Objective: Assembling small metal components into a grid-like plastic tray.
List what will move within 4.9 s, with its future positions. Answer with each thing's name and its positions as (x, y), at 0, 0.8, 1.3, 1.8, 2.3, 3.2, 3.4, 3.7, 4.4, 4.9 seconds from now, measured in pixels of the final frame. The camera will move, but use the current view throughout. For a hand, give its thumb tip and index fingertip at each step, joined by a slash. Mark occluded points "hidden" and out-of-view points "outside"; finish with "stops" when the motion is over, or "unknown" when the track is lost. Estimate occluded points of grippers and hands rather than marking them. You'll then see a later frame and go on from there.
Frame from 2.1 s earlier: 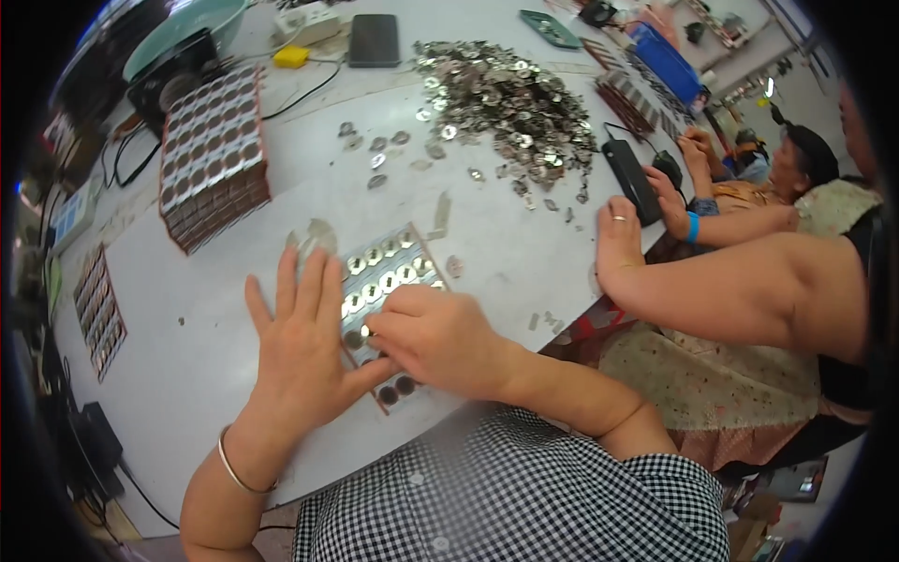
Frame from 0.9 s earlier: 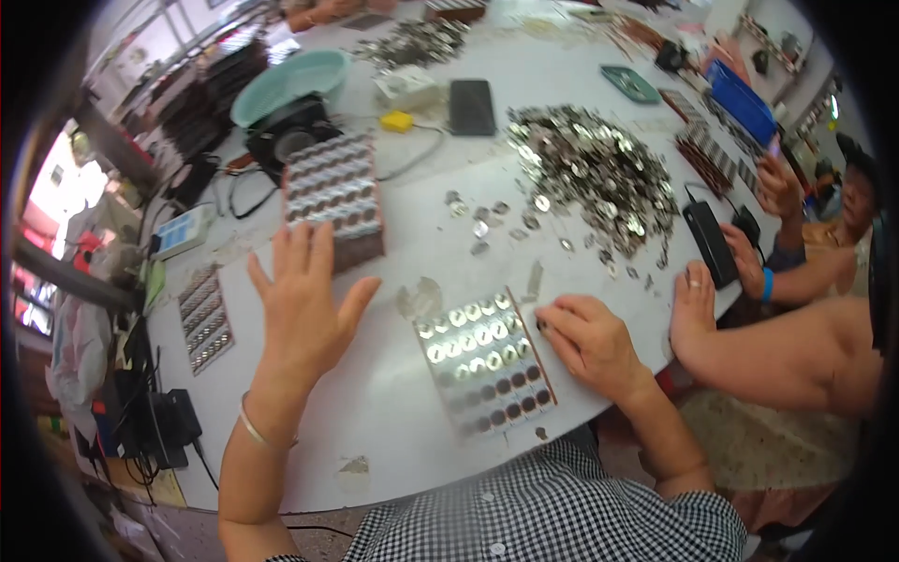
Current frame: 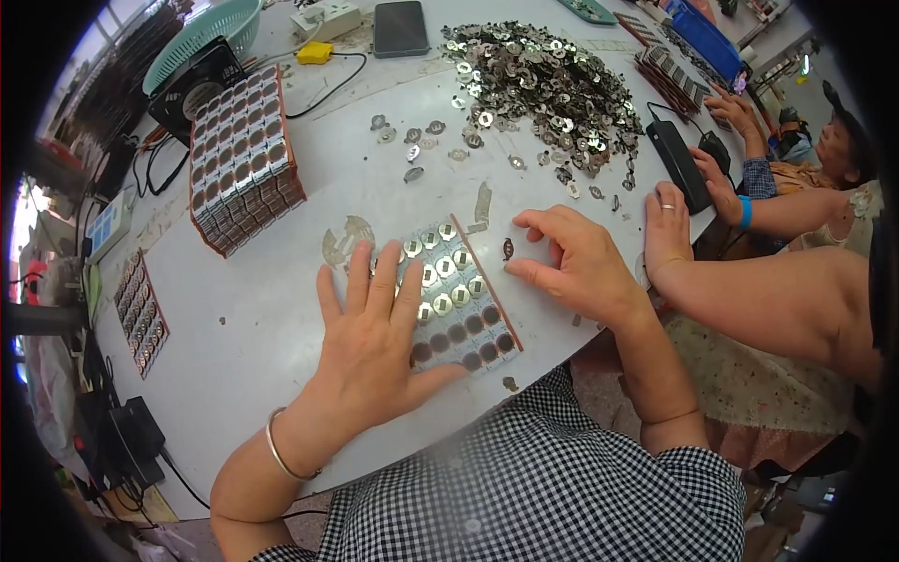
left hand: (453, 371)/(407, 265) (451, 358)/(399, 254) (414, 349)/(388, 251) (413, 338)/(380, 244) unknown
right hand: (518, 262)/(517, 227) (532, 252)/(516, 226) (509, 247)/(514, 240) (529, 260)/(525, 250) (832, 206)/(825, 212) (658, 377)/(649, 366) (551, 321)/(551, 314) (547, 315)/(546, 308) (531, 315)/(530, 310) (536, 311)/(536, 305)

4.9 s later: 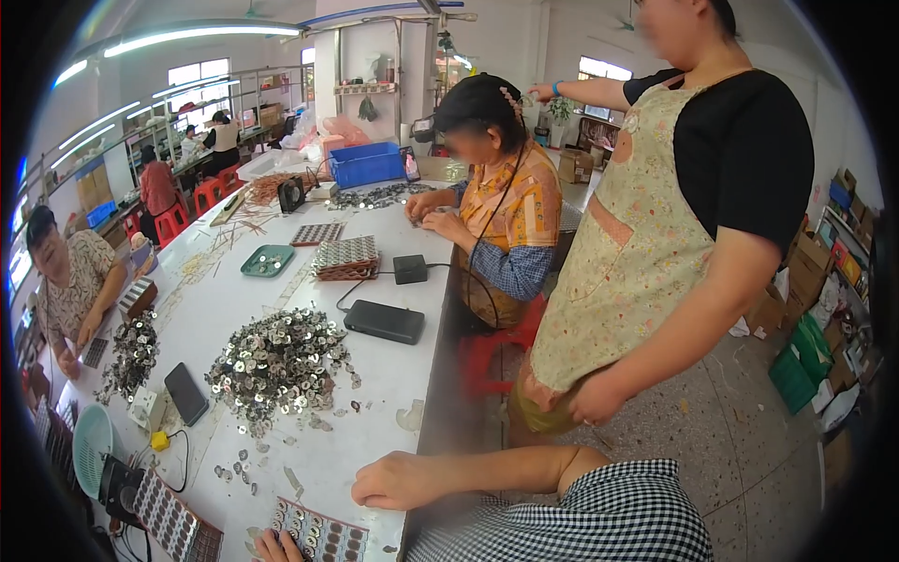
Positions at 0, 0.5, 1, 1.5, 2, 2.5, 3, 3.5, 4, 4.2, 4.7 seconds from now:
small oval metal component: hidden hidden hidden (587, 310) (483, 401) (354, 486) (324, 503) (302, 513) (291, 560) stops
right hand: (369, 504)/(366, 501) (376, 499)/(374, 496) (488, 423)/(480, 419) (602, 304)/(602, 303) (662, 219)/(656, 215) (368, 484)/(360, 477) (343, 497)/(335, 492) (329, 508)/(320, 506) (311, 548)/(304, 550) stops

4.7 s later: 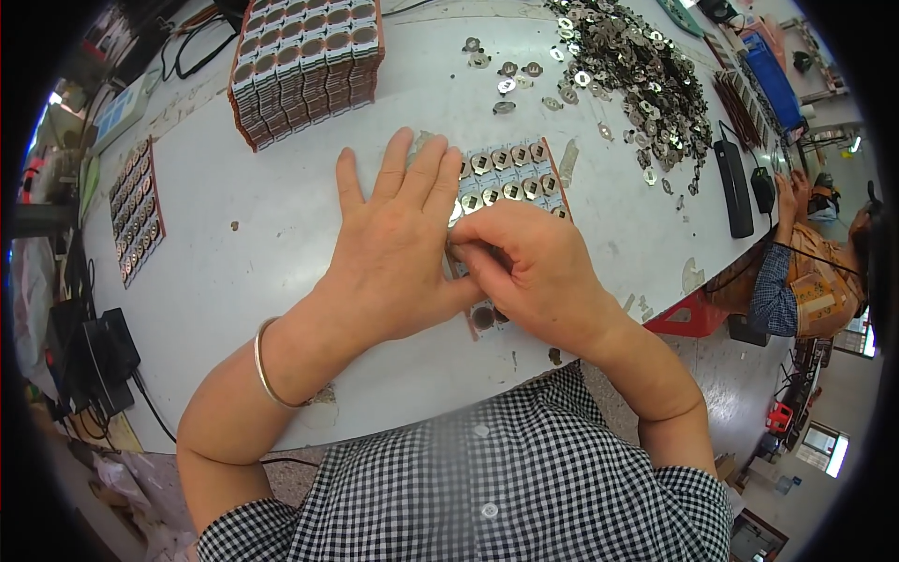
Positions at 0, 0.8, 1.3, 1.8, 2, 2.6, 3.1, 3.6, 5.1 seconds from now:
small oval metal component: (504, 107) (504, 107) (504, 107) (501, 112) (497, 114) (596, 192) (592, 215) (551, 255) (555, 242)
left hand: (469, 270)/(446, 158) (462, 286)/(435, 159) (463, 296)/(433, 167) (491, 315)/(468, 184) (495, 315)/(470, 182) (478, 267)/(460, 157) (455, 213)/(446, 149) (512, 314)/(508, 187) (516, 312)/(501, 183)
right hand: (472, 248)/(463, 234) (465, 261)/(465, 239) (476, 255)/(475, 227) (522, 114)/(512, 103) (514, 111)/(503, 96) (595, 187)/(599, 190) (592, 219)/(586, 208) (554, 252)/(548, 243) (598, 129)/(592, 115)

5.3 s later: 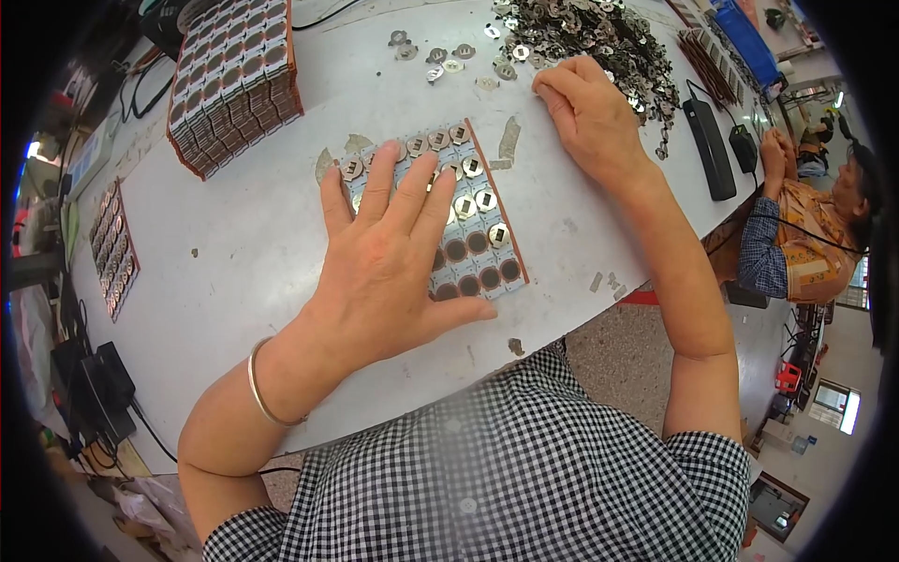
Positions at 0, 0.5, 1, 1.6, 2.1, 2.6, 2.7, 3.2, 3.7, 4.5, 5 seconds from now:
small oval metal component: (538, 89) (520, 154) (477, 236) stops
small oval metal component: (487, 83) (487, 83) (487, 83) (487, 83) (487, 83) (523, 113) (539, 126) (556, 156) (556, 156) (466, 237) (465, 240)
left hand: (480, 310)/(439, 175) (458, 292)/(425, 166) stops
right hand: (546, 88)/(542, 80) (532, 159)/(519, 148) (494, 234)/(480, 221) (488, 248)/(482, 218) (506, 148)/(493, 121) (535, 111)/(521, 99) (553, 121)/(537, 110) (577, 131)/(561, 116) (566, 151)/(552, 130) (475, 240)/(471, 228) (480, 248)/(469, 222)

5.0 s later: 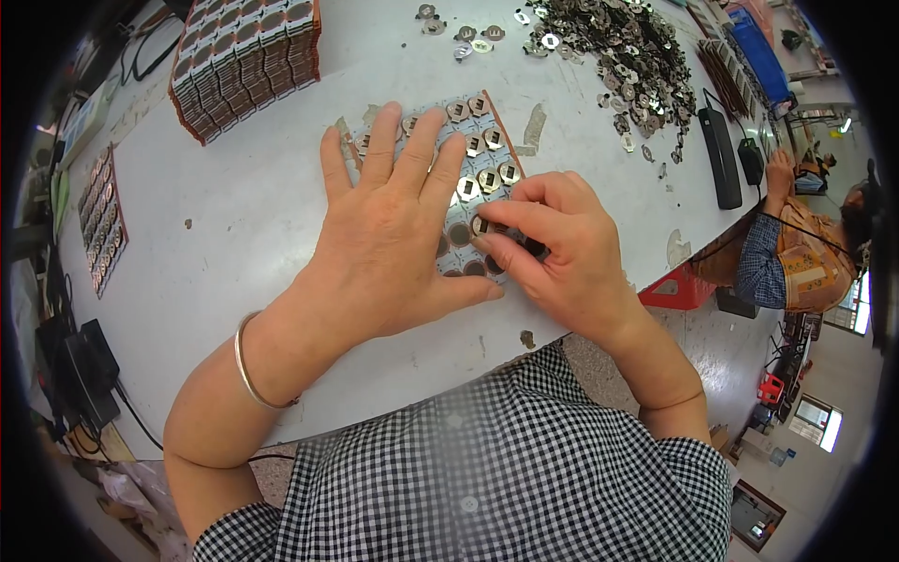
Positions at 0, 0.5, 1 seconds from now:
small oval metal component: (482, 45) (482, 45) (509, 77)
right hand: (495, 235)/(488, 207) (494, 235)/(485, 207) (517, 80)/(504, 61)

